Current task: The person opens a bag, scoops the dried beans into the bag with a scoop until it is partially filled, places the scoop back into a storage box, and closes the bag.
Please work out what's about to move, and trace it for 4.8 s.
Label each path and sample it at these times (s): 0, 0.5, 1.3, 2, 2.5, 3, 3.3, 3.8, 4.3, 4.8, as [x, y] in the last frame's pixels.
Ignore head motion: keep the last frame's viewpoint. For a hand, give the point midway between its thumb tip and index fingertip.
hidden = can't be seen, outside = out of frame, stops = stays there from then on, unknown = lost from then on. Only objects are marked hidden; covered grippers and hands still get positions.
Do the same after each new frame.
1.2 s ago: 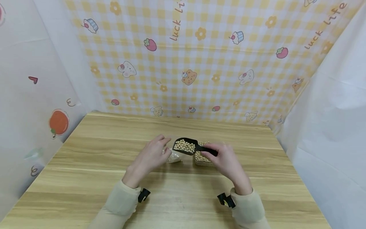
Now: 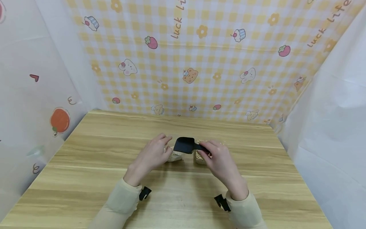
black plastic scoop: [189, 146] [197, 143] [231, 149] [227, 150] [223, 151] [223, 151] [222, 151] [224, 148] [227, 145] [226, 142]
right hand: [196, 150] [205, 147] [239, 149] [233, 151] [228, 153] [228, 153] [229, 152] [233, 150] [235, 148] [236, 145]

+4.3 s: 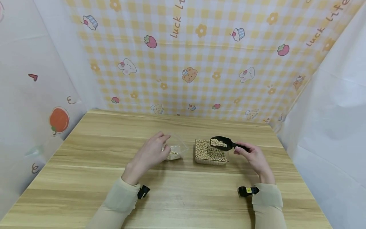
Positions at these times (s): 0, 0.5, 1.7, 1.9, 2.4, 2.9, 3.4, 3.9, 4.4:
black plastic scoop: [226, 144] [225, 141] [203, 143] [197, 144] [191, 144] [189, 144] [186, 143] [206, 141] [228, 146]
right hand: [234, 147] [235, 144] [214, 144] [207, 145] [199, 146] [197, 145] [193, 144] [215, 142] [235, 147]

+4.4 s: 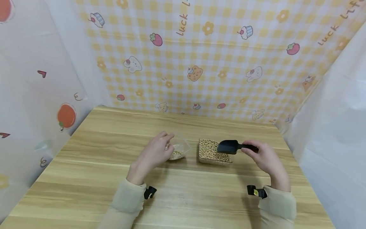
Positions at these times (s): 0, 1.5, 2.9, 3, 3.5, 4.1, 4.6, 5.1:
black plastic scoop: [232, 147] [226, 151] [227, 146] [228, 146] [227, 142] [206, 141] [193, 144] [190, 142]
right hand: [240, 148] [231, 152] [236, 149] [236, 149] [236, 145] [217, 144] [203, 145] [198, 145]

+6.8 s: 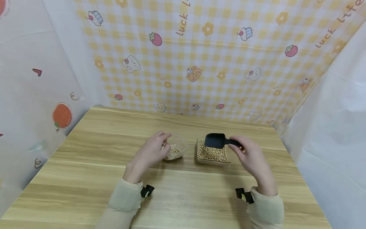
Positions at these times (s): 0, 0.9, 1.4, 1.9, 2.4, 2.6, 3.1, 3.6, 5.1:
black plastic scoop: [220, 141] [229, 150] [225, 150] [224, 151] [224, 151] [225, 151] [226, 149] [228, 145] [186, 139]
right hand: [227, 144] [234, 151] [230, 151] [229, 152] [230, 153] [231, 153] [233, 152] [236, 148] [192, 140]

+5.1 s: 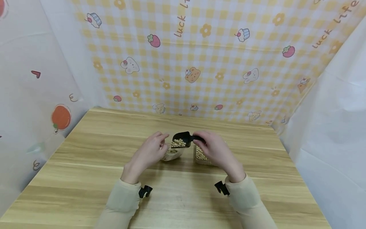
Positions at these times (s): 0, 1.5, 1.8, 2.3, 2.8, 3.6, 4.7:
black plastic scoop: [185, 139] [230, 148] [226, 149] [224, 151] [223, 151] [224, 150] [211, 140]
right hand: [191, 140] [234, 150] [229, 149] [229, 152] [229, 154] [231, 152] [220, 142]

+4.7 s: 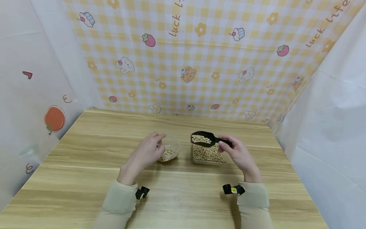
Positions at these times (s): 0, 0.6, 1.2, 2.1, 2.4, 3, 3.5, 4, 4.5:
black plastic scoop: [208, 139] [183, 142] [181, 143] [205, 136] [221, 140] [226, 150] [220, 151] [217, 150] [217, 150]
right hand: [217, 142] [192, 144] [187, 145] [212, 139] [228, 142] [230, 152] [225, 151] stops

